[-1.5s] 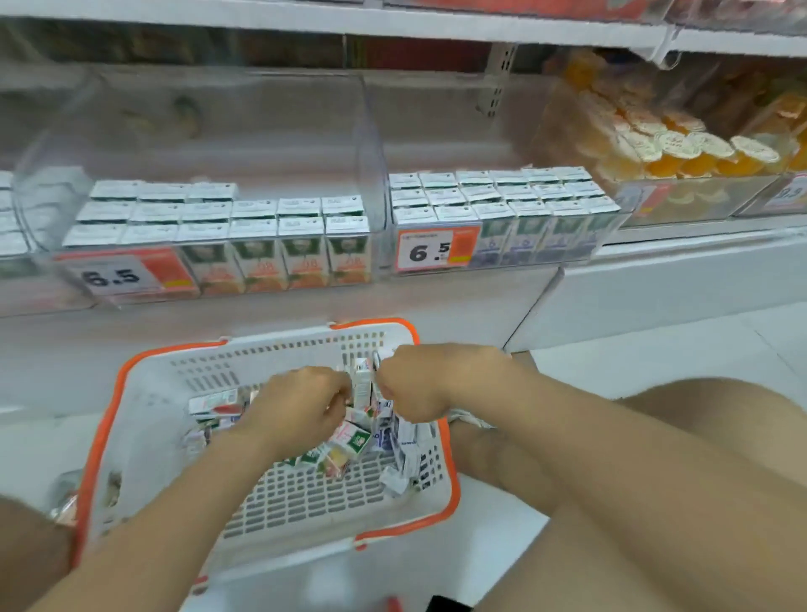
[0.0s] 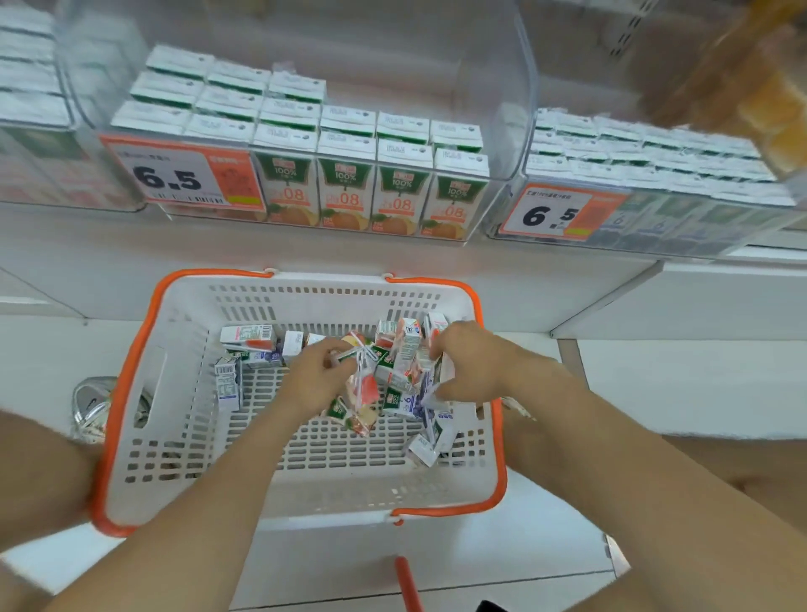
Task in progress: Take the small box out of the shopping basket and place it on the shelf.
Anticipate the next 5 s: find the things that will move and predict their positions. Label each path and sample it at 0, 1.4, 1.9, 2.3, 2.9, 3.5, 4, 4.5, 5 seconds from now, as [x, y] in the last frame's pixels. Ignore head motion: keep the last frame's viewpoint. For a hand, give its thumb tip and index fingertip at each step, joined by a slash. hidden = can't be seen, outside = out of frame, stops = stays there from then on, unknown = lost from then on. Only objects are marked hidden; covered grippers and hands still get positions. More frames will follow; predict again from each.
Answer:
purple grape juice box: [438, 379] [527, 74] [529, 102] stops
pink peach juice box: [362, 375] [461, 59] [417, 62] [366, 41] outside outside outside outside outside
left hand: [352, 360]/[354, 349] [524, 11]/[435, 17] outside/[369, 17] outside outside outside outside outside [193, 328]/[202, 340]
right hand: [437, 391]/[437, 354] [532, 91]/[518, 53] outside [372, 43]/outside outside outside outside outside [312, 324]/[307, 329]

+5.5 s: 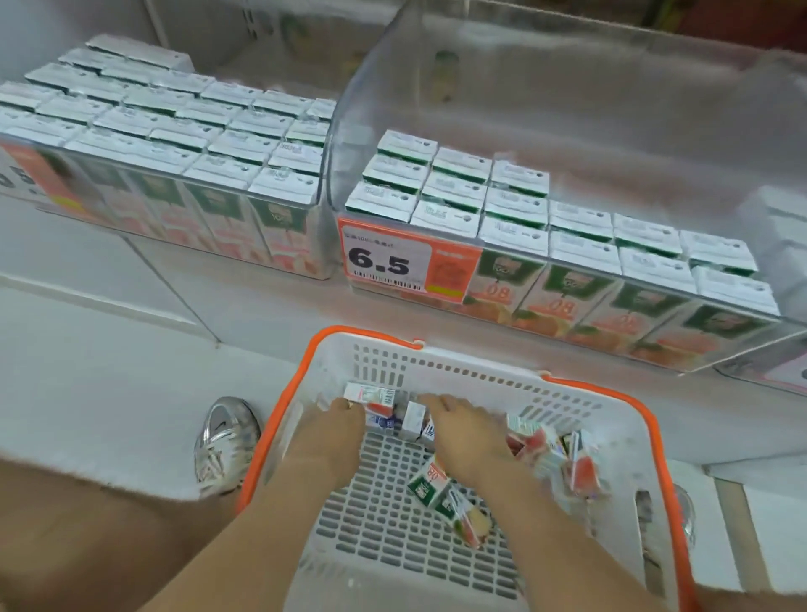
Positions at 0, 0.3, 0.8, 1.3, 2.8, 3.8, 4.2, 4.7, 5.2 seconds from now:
pink peach juice box: [412, 420] [412, 420] [412, 426] [401, 428] [504, 126] outside [196, 1] [191, 59] [199, 59]
orange juice box: [429, 428] [431, 428] [435, 428] [465, 469] [617, 160] [584, 191] stops
left hand: [335, 444]/[354, 418] [360, 457]/[383, 427] [408, 444]/[416, 399] [454, 425]/[443, 377] [553, 76]/[531, 58] [198, 105]/[189, 60] [183, 137]/[164, 90] [185, 143]/[163, 87] [219, 183]/[175, 144]
right hand: [452, 437]/[427, 398] [421, 441]/[418, 400] [412, 449]/[409, 398] [451, 392]/[476, 427] [610, 174]/[600, 132] [250, 25]/outside outside [199, 58]/[216, 79] [226, 73]/[221, 114]

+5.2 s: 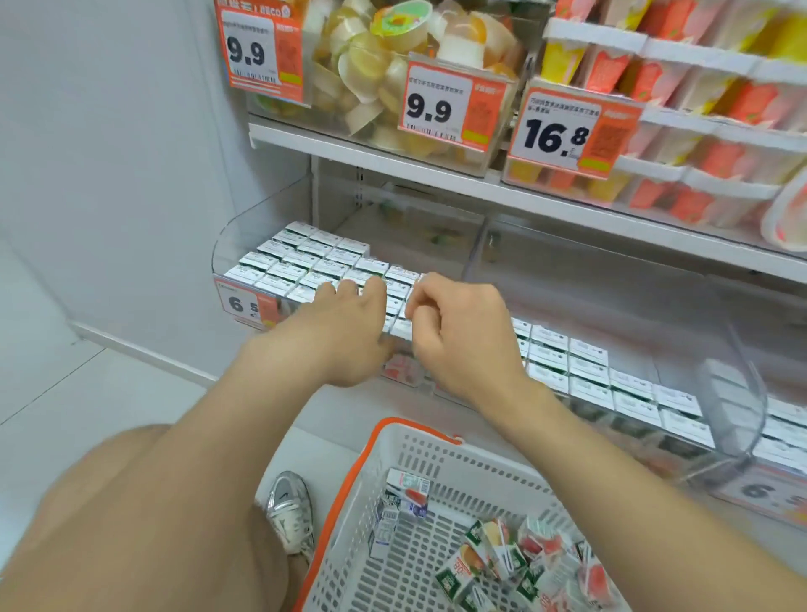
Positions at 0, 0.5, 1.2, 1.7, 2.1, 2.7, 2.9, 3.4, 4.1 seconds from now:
pink peach juice box: [407, 487] [407, 487] [407, 487] [408, 490] [458, 538] [536, 455] [529, 419] [487, 279] [371, 251]
purple grape juice box: [383, 531] hidden hidden [381, 539] [409, 560] [467, 444] [473, 402] [409, 292] [336, 263]
left hand: [397, 339]/[373, 315] [400, 507]/[406, 505] [391, 551]/[389, 529] [388, 573]/[383, 556] [419, 537]/[407, 564] [479, 416]/[454, 430] [488, 375]/[470, 388] [397, 241]/[394, 278] [310, 231]/[311, 253]
right hand: [431, 308]/[415, 316] [502, 553]/[493, 551] [438, 536]/[411, 475] [433, 529]/[407, 495] [468, 553]/[454, 524] [527, 448]/[544, 474] [528, 401]/[533, 415] [484, 294]/[499, 259] [386, 253]/[381, 253]

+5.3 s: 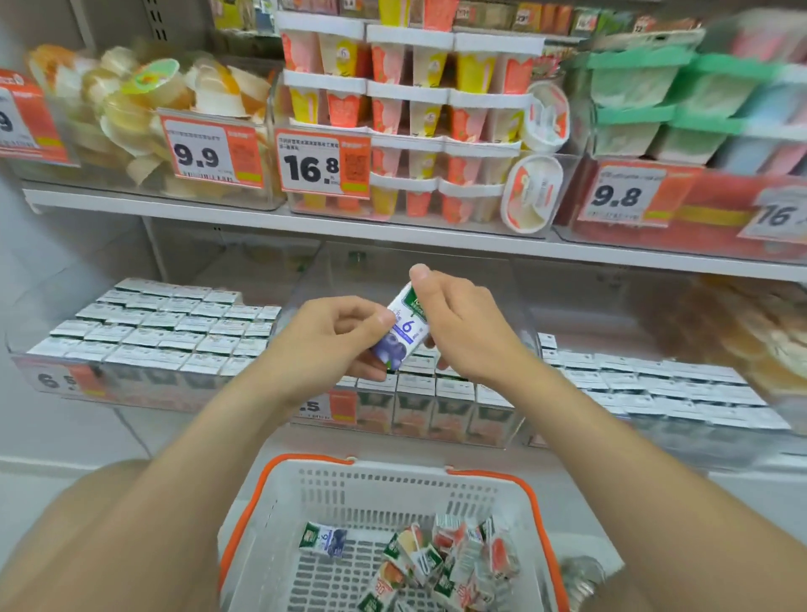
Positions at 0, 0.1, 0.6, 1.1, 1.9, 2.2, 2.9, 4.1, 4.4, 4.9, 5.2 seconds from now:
purple grape juice box: [403, 327] [436, 334] [600, 322] [565, 344] [573, 344] stops
pink peach juice box: [446, 530] [446, 530] [446, 530] [446, 530] [446, 530] [446, 530] hidden [377, 490] [365, 369] [386, 338] [394, 346]
pink peach juice box: [499, 549] [499, 549] [499, 549] [499, 549] hidden hidden hidden [438, 464] [440, 380] [431, 334] [444, 338]
left hand: [387, 314]/[396, 325] [419, 318]/[429, 335] [555, 398]/[562, 378] [542, 398]/[553, 396] [442, 533]/[445, 549] outside [442, 584]/[479, 521] [397, 479]/[373, 480] [372, 350]/[338, 368] [405, 348]/[377, 307] [445, 357]/[408, 334]
right hand: [415, 269]/[414, 315] [435, 275]/[436, 299] [602, 309]/[622, 299] [580, 343]/[561, 346] [515, 564]/[521, 577] [531, 563]/[524, 571] [513, 567]/[499, 518] [419, 418]/[464, 476] [427, 342]/[472, 388] [429, 319]/[448, 303] [447, 318]/[450, 297]

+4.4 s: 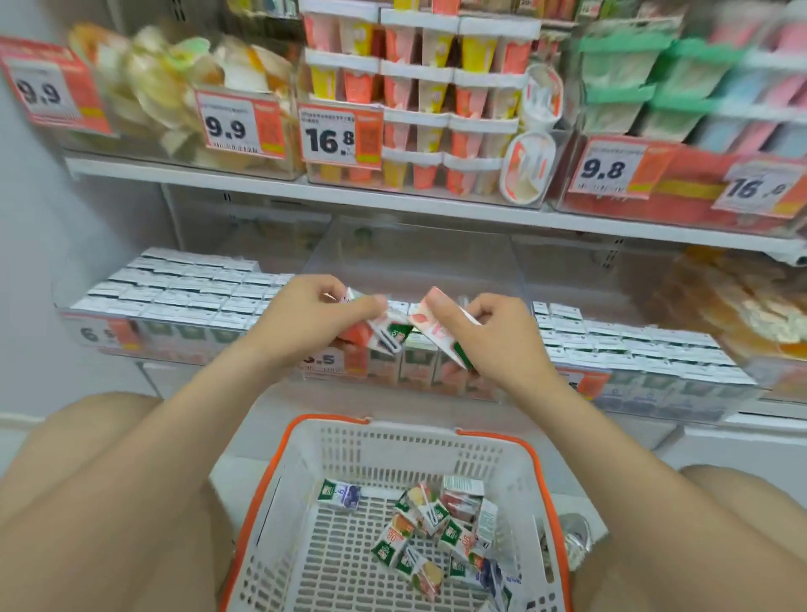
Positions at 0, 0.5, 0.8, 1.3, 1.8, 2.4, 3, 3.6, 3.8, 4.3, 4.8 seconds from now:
purple grape juice box: [339, 495] [339, 495] [339, 495] [339, 495] [339, 495] [339, 495] [339, 495] [339, 495] [339, 495] [324, 494] [343, 528]
pink peach juice box: [376, 327] [396, 300] [404, 304] [314, 261] [244, 235] [272, 244] [272, 266] stops
pink peach juice box: [444, 334] [436, 295] [448, 299] [403, 292] [278, 235] [288, 253] [284, 265] [294, 268] stops
left hand: [386, 301]/[355, 318] [413, 303]/[389, 269] [449, 307]/[417, 291] [327, 243]/[308, 229] [256, 239]/[230, 223] [277, 253]/[270, 227] [238, 277]/[266, 266] [309, 458]/[301, 447] [319, 479]/[311, 486] [328, 515]/[338, 502] [346, 547]/[325, 519]
right hand: [434, 293]/[472, 337] [435, 280]/[452, 266] [451, 278]/[454, 260] [414, 264]/[420, 242] [282, 252]/[274, 212] [296, 260]/[296, 247] [291, 260]/[290, 267] [363, 453]/[357, 461] [413, 489]/[401, 491] [421, 538]/[407, 510] [415, 552]/[391, 513]

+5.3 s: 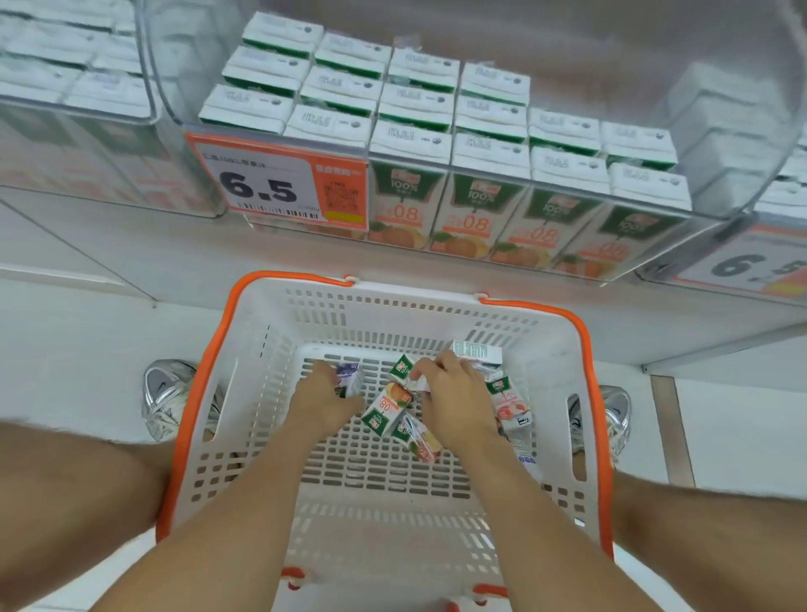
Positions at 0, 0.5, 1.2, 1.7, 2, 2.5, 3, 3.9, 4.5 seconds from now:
purple grape juice box: [347, 380] [355, 365] [484, 114] [501, 58] outside outside outside outside outside
orange juice box: [420, 380] [415, 362] outside [550, 101] [553, 101] [558, 99] stops
left hand: [356, 399]/[336, 384] [358, 318]/[324, 356] outside/[431, 6] outside/[435, 17] outside outside [790, 170]/[798, 139] [598, 333]/[621, 327] [427, 446]/[421, 431]
right hand: [429, 396]/[413, 371] [421, 336]/[413, 304] outside [608, 63]/[600, 91] [631, 98]/outside outside outside [778, 385]/[729, 413] [574, 453]/[557, 454]

